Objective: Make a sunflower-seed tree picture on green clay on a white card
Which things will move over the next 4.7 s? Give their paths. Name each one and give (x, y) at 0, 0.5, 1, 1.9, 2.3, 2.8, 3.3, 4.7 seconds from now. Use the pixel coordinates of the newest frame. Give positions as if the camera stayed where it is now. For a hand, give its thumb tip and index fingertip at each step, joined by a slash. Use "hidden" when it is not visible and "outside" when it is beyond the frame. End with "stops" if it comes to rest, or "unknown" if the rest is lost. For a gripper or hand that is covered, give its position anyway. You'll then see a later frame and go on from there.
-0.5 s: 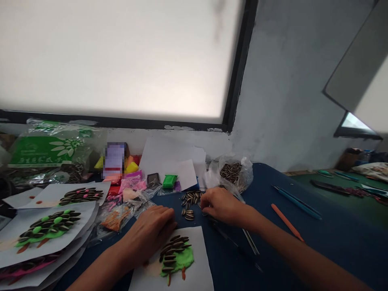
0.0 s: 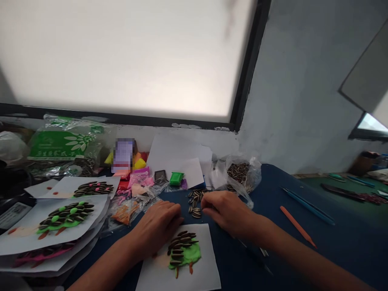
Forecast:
striped sunflower seed: (202, 207) (188, 246) (186, 247) (188, 245) stops
striped sunflower seed: hidden hidden hidden hidden hidden hidden (217, 205) (201, 235)
right hand: (205, 209)/(202, 212) (196, 242)/(192, 253) (196, 244)/(194, 253) (205, 238)/(200, 245) (225, 211)/(222, 217) (220, 211)/(218, 216) (225, 206)/(220, 208) (206, 233)/(199, 240)

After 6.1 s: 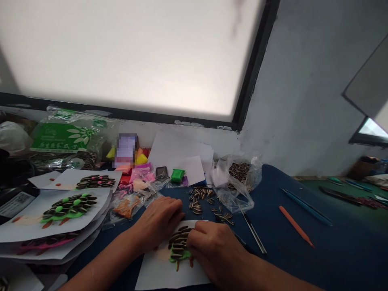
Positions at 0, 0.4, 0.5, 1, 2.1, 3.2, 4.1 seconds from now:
striped sunflower seed: hidden hidden hidden hidden (207, 205) (189, 252) (187, 254)
right hand: (193, 246)/(194, 257) (195, 250)/(192, 257) (194, 251)/(191, 257) (215, 197)/(211, 201) (212, 207)/(207, 209) (195, 248)/(196, 259) (195, 251)/(193, 259)

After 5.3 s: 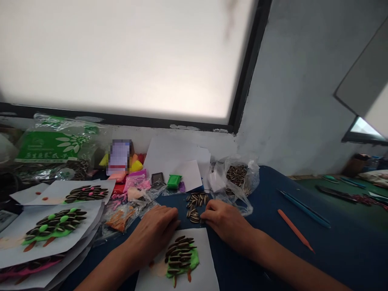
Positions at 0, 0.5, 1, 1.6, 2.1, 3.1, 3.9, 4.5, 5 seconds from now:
striped sunflower seed: hidden (204, 214) (200, 214) (199, 211) (198, 219) (196, 227) (195, 224) stops
right hand: (206, 218)/(203, 223) (208, 217)/(206, 224) (202, 224)/(199, 226) (201, 232)/(196, 236) (201, 241)/(198, 251) (199, 243)/(202, 258) (204, 224)/(198, 232) (199, 219)/(198, 222) (193, 217)/(192, 222)

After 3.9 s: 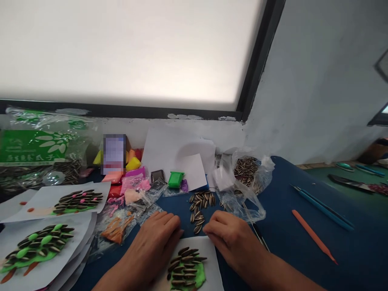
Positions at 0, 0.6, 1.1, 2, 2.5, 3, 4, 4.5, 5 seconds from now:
striped sunflower seed: hidden hidden (195, 220) (203, 268) (200, 264) (199, 265) (198, 258) stops
striped sunflower seed: hidden hidden hidden hidden hidden hidden hidden (220, 222) (215, 231)
right hand: (209, 231)/(203, 240) (204, 222)/(202, 225) (197, 221)/(197, 227) (213, 259)/(209, 274) (210, 259)/(206, 272) (199, 267)/(210, 273) (226, 222)/(225, 231) (227, 222)/(224, 227) (222, 232)/(214, 238)

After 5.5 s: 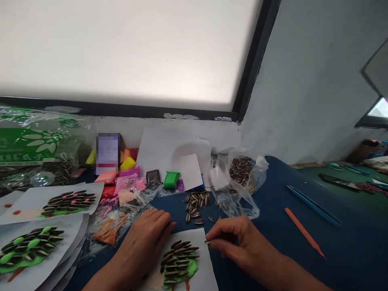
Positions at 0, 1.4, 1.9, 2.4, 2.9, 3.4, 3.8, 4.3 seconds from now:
white card with green clay and seed picture: (177, 264) (177, 264) (177, 264) (177, 264) (177, 264) (177, 264) (177, 264) (171, 282)
striped sunflower seed: (207, 241) (196, 258) (194, 260) (193, 261) (193, 261) (193, 261) (193, 261) hidden
striped sunflower seed: hidden hidden hidden hidden hidden (211, 215) (204, 224) (196, 266)
right hand: (209, 241)/(203, 249) (204, 252)/(201, 266) (202, 254)/(201, 268) (202, 254)/(200, 265) (213, 219)/(210, 223) (215, 215)/(214, 220) (208, 226)/(206, 234) (202, 265)/(198, 280)

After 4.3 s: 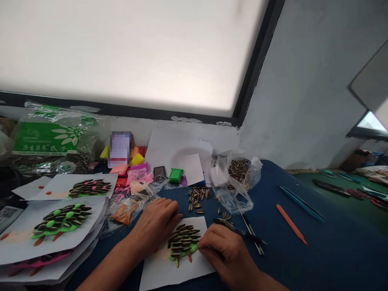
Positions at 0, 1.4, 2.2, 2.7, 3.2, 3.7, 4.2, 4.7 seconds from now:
striped sunflower seed: hidden (204, 205) (207, 229) (199, 245) (199, 248) (197, 246) stops
left hand: (179, 212)/(173, 220) (179, 212)/(173, 221) (178, 211)/(172, 222) (182, 206)/(181, 218) (183, 211)/(184, 218) stops
right hand: (203, 243)/(200, 255) (210, 205)/(205, 210) (210, 230)/(205, 232) (206, 242)/(197, 249) (207, 243)/(202, 253) (205, 242)/(200, 253) (204, 242)/(201, 255) (203, 244)/(205, 257)

